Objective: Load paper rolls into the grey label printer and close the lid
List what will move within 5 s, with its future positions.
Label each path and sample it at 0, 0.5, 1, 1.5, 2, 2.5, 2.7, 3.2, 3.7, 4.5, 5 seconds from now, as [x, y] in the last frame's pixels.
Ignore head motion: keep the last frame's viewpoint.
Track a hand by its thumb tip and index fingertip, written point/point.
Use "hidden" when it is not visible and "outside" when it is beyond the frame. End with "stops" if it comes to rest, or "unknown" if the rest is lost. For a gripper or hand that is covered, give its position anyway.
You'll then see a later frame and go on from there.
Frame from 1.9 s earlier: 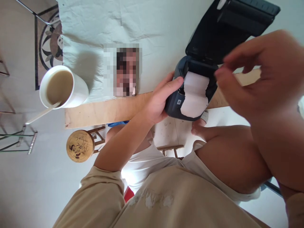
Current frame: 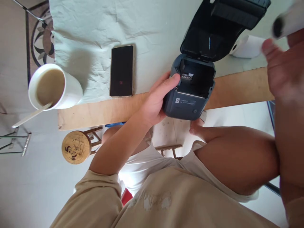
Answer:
grey label printer: [190, 85] [187, 86] [187, 86] [193, 85] [191, 86] [192, 86] [196, 83] [197, 88] [189, 85] [191, 84] [191, 85]
thin paper roll with wide black core: hidden [210, 67] [189, 91] [191, 106] [188, 109] [186, 107] [193, 91] [197, 88] [287, 43] [229, 59] [229, 59]
white paper roll with narrow core: [247, 47] [247, 47] [247, 47] [247, 47] [247, 47] [247, 47] [247, 47] [247, 47] [247, 47] [256, 37] [264, 40]
left hand: [179, 71]/[191, 77] [179, 71]/[184, 77] [187, 90]/[184, 75] [188, 91]/[184, 67] [181, 75]/[188, 77] [167, 71]/[180, 80] [175, 68]/[193, 79] [187, 77]/[191, 81] [177, 72]/[188, 79] [179, 74]/[191, 78] [180, 71]/[190, 79]

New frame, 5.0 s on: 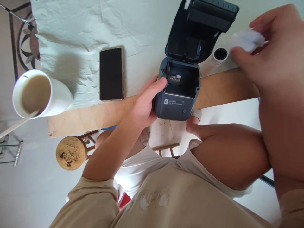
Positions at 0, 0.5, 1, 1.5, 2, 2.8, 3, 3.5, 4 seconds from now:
white paper roll with narrow core: [246, 41] [191, 71] [190, 72] [175, 93] [179, 97] [170, 118] [171, 115] [175, 111] [177, 95]
left hand: [167, 75]/[177, 82] [168, 77]/[175, 80] [167, 77]/[173, 83] [164, 80]/[168, 74] [176, 104]/[161, 58] [169, 85]/[174, 81] [169, 85]/[171, 84] [156, 74]/[172, 80] [156, 71]/[175, 81]
right hand: [235, 54]/[246, 27] [187, 83]/[194, 65] [195, 75]/[204, 74] [177, 110]/[186, 108] [232, 51]/outside [180, 101]/[187, 61] [177, 99]/[184, 64] [188, 98]/[190, 65] [230, 56]/[215, 54]

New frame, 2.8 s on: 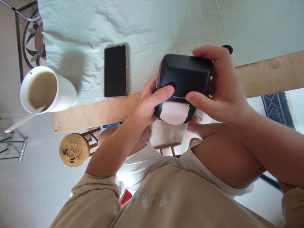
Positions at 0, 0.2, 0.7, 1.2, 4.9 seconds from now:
thin paper roll with wide black core: [227, 50] [227, 50] hidden hidden [182, 106]
white paper roll with narrow core: [174, 112] [174, 110] [178, 105] [185, 89] [260, 43]
left hand: [174, 79]/[178, 77] [174, 80]/[175, 79] [161, 70]/[176, 76] [161, 66]/[179, 76] [176, 90]/[176, 68]
right hand: [184, 97]/[192, 57] [181, 95]/[189, 60] [192, 94]/[195, 60] [237, 50]/[220, 49] [180, 91]/[190, 56]

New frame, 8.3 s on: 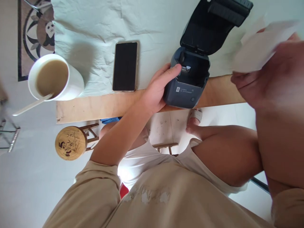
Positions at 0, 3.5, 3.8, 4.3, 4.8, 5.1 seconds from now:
grey label printer: [188, 76] [182, 64] [178, 69] [181, 67] [184, 67] [184, 68]
white paper roll with narrow core: hidden [199, 40] [192, 59] [179, 70] [183, 87] [182, 88]
left hand: [182, 63]/[188, 70] [174, 63]/[176, 56] [172, 61]/[174, 57] [176, 75]/[171, 52] [180, 78]/[172, 52] [182, 66]/[177, 60]

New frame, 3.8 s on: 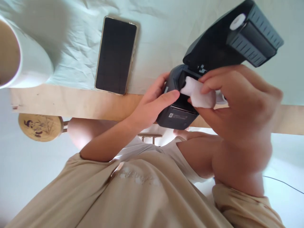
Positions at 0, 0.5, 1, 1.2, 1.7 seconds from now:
grey label printer: [181, 95] [184, 94] [188, 95] [187, 98] [188, 101]
white paper roll with narrow core: [199, 92] [183, 103] [180, 118] [179, 123] [183, 123]
left hand: [177, 86]/[180, 76] [177, 104]/[178, 70] [181, 108]/[179, 69] [187, 101]/[182, 83] [176, 83]/[191, 91]
right hand: [204, 96]/[203, 95] [179, 126]/[187, 120] [230, 95]/[225, 71] [192, 108]/[204, 84] [196, 110]/[206, 89]

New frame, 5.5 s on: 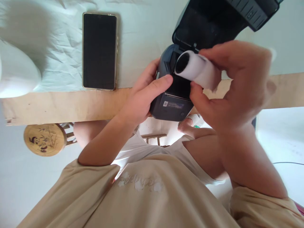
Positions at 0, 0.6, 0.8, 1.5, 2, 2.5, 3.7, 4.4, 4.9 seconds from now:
thin paper roll with wide black core: [197, 70] [183, 90] [183, 91] [176, 111] [177, 110] [173, 106] [290, 59] [220, 67] [220, 67]
left hand: [173, 70]/[176, 62] [177, 95]/[170, 48] [177, 98]/[170, 47] [173, 85]/[175, 65] [158, 63]/[176, 67] [159, 60]/[174, 64] [170, 71]/[176, 65] [170, 70]/[176, 65] [169, 72]/[177, 63]
right hand: [197, 86]/[199, 59] [219, 87]/[209, 82] [266, 55]/outside [182, 98]/[195, 60] [186, 99]/[193, 57] [178, 104]/[192, 55] [289, 37]/[267, 24] [219, 81]/[259, 29] [234, 75]/[265, 42]

